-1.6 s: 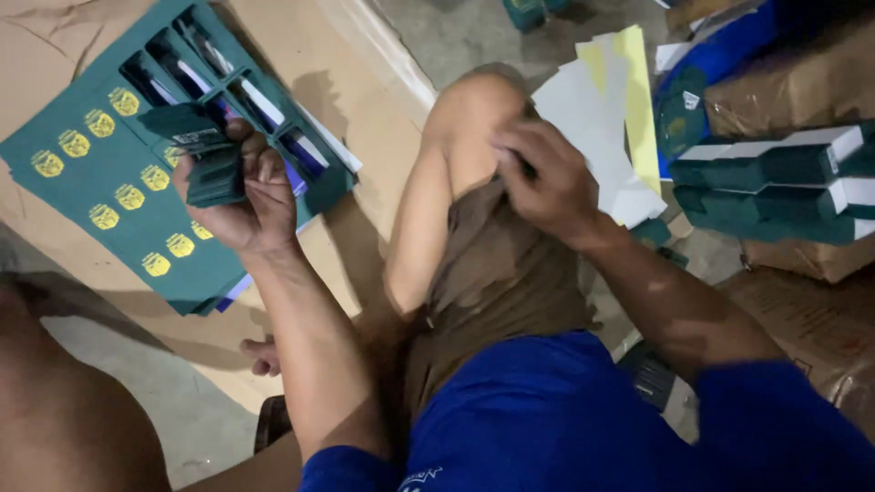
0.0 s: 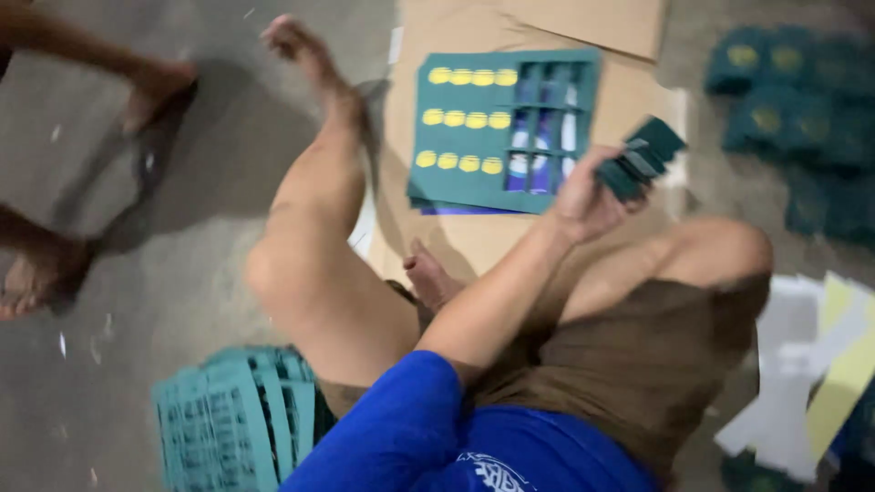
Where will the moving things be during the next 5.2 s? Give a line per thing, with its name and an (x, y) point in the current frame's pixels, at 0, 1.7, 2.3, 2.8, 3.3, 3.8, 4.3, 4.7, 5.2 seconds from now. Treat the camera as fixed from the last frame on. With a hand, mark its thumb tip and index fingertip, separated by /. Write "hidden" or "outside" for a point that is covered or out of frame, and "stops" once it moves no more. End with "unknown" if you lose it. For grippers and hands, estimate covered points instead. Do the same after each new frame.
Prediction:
stack of green tags: (640, 157) (671, 151) (626, 126) (583, 139) (582, 152) (589, 170) (591, 159) (585, 151) (590, 157)
single green tag: hidden hidden hidden (691, 162) (637, 134) (598, 155) hidden hidden hidden
left hand: (616, 147)/(647, 158) (646, 153)/(665, 162) (595, 125)/(614, 133) (572, 108)/(603, 130) (578, 120)/(591, 137) (578, 137)/(587, 153) (586, 127)/(576, 142) (595, 135)/(568, 126) (599, 134)/(585, 133)

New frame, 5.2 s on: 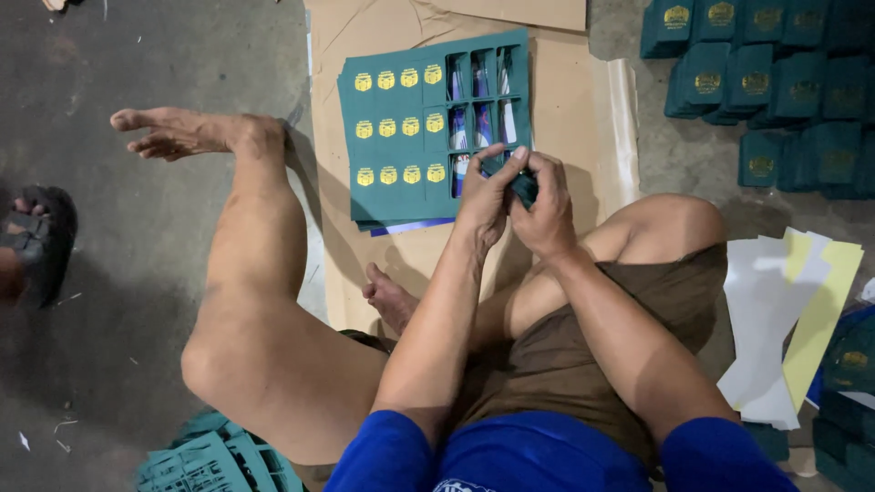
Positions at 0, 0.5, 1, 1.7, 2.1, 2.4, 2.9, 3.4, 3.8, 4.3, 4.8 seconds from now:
stack of green tags: (511, 178) (506, 184) (513, 186) (523, 192) (524, 194) (522, 196) (521, 193) (523, 196) (499, 186) (501, 191) (755, 140)
left hand: (515, 152)/(505, 145) (494, 144)/(499, 153) (487, 143)/(513, 180) (504, 159)/(516, 193) (505, 161)/(515, 188) (504, 161)/(517, 183) (505, 160)/(513, 189) (507, 161)/(521, 187) (498, 154)/(489, 162) (505, 158)/(513, 170) (497, 156)/(499, 140)
right hand: (514, 186)/(526, 155) (506, 199)/(518, 164) (529, 191)/(527, 178) (562, 174)/(547, 181) (565, 177)/(543, 184) (565, 180)/(544, 187) (564, 178)/(540, 184) (568, 180)/(542, 185) (523, 185)/(516, 177) (509, 212)/(523, 205) (728, 152)/(762, 154)

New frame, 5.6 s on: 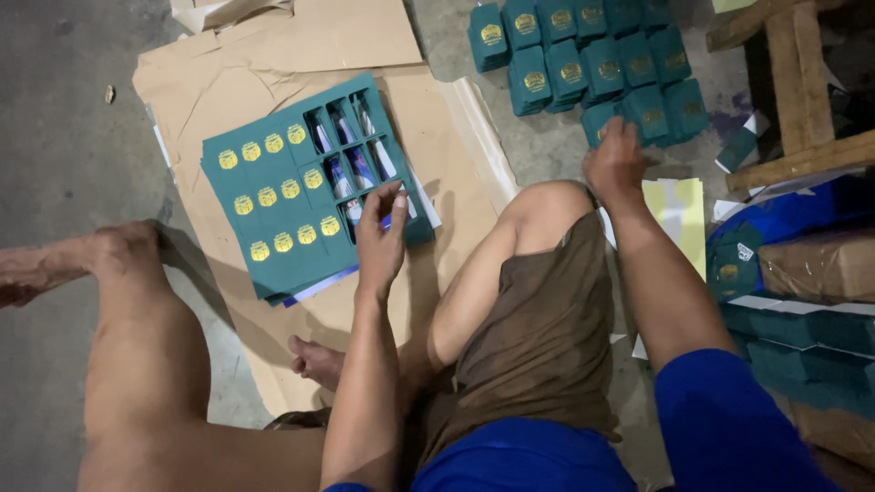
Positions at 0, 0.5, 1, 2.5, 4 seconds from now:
stack of green tags: (603, 123) (605, 129) (604, 147) stops
stack of green die-cut sheets with yellow logos: (313, 182) (313, 182) (314, 176) (292, 173) (316, 191)
left hand: (402, 198)/(399, 186) (303, 198)/(308, 203) (238, 209)/(237, 213) (265, 171)/(254, 165) (282, 180)/(256, 154)
right hand: (594, 149)/(606, 128) (605, 140)/(614, 124) (415, 135)/(427, 136) (395, 118)/(390, 102) (295, 109)/(301, 119)

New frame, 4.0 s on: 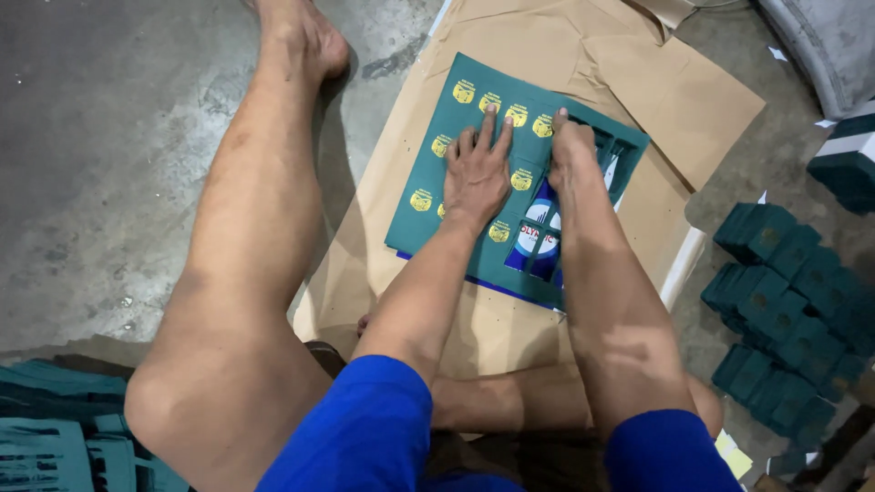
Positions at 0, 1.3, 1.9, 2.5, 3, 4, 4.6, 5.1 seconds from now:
stack of green tags: (543, 128) (525, 121) (520, 124) (521, 118) (537, 132) (502, 384) (493, 334) (502, 349)
left hand: (502, 160)/(509, 120) (539, 128)/(521, 104) (539, 123)/(513, 121) (520, 90)/(525, 100) (536, 106)/(544, 121) (504, 353)/(531, 342) (448, 309)/(483, 324) (496, 388)/(531, 339)
right hand: (562, 107)/(548, 113) (550, 116)/(530, 123) (552, 113)/(541, 134) (552, 126)/(534, 122) (570, 196)/(610, 160) (501, 415)/(527, 427) (506, 357)/(511, 337) (496, 359)/(506, 336)

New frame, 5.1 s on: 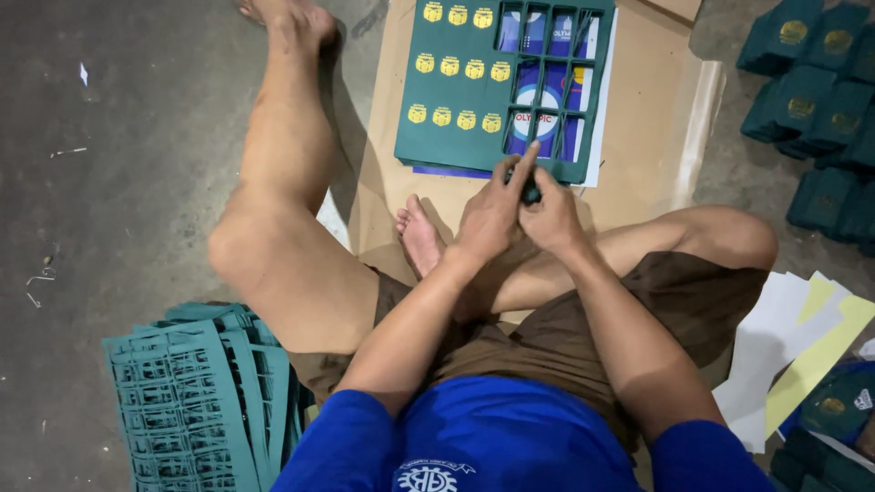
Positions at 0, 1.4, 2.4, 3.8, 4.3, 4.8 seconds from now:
left hand: (518, 211)/(528, 142) (502, 166)/(507, 194) (516, 177)/(512, 164) (485, 163)/(495, 180) (493, 167)/(498, 183) (496, 170)/(508, 180)
right hand: (519, 193)/(523, 168) (548, 177)/(536, 185) (538, 182)/(524, 180) (530, 189)/(522, 188) (546, 177)/(531, 179) (551, 177)/(536, 180)

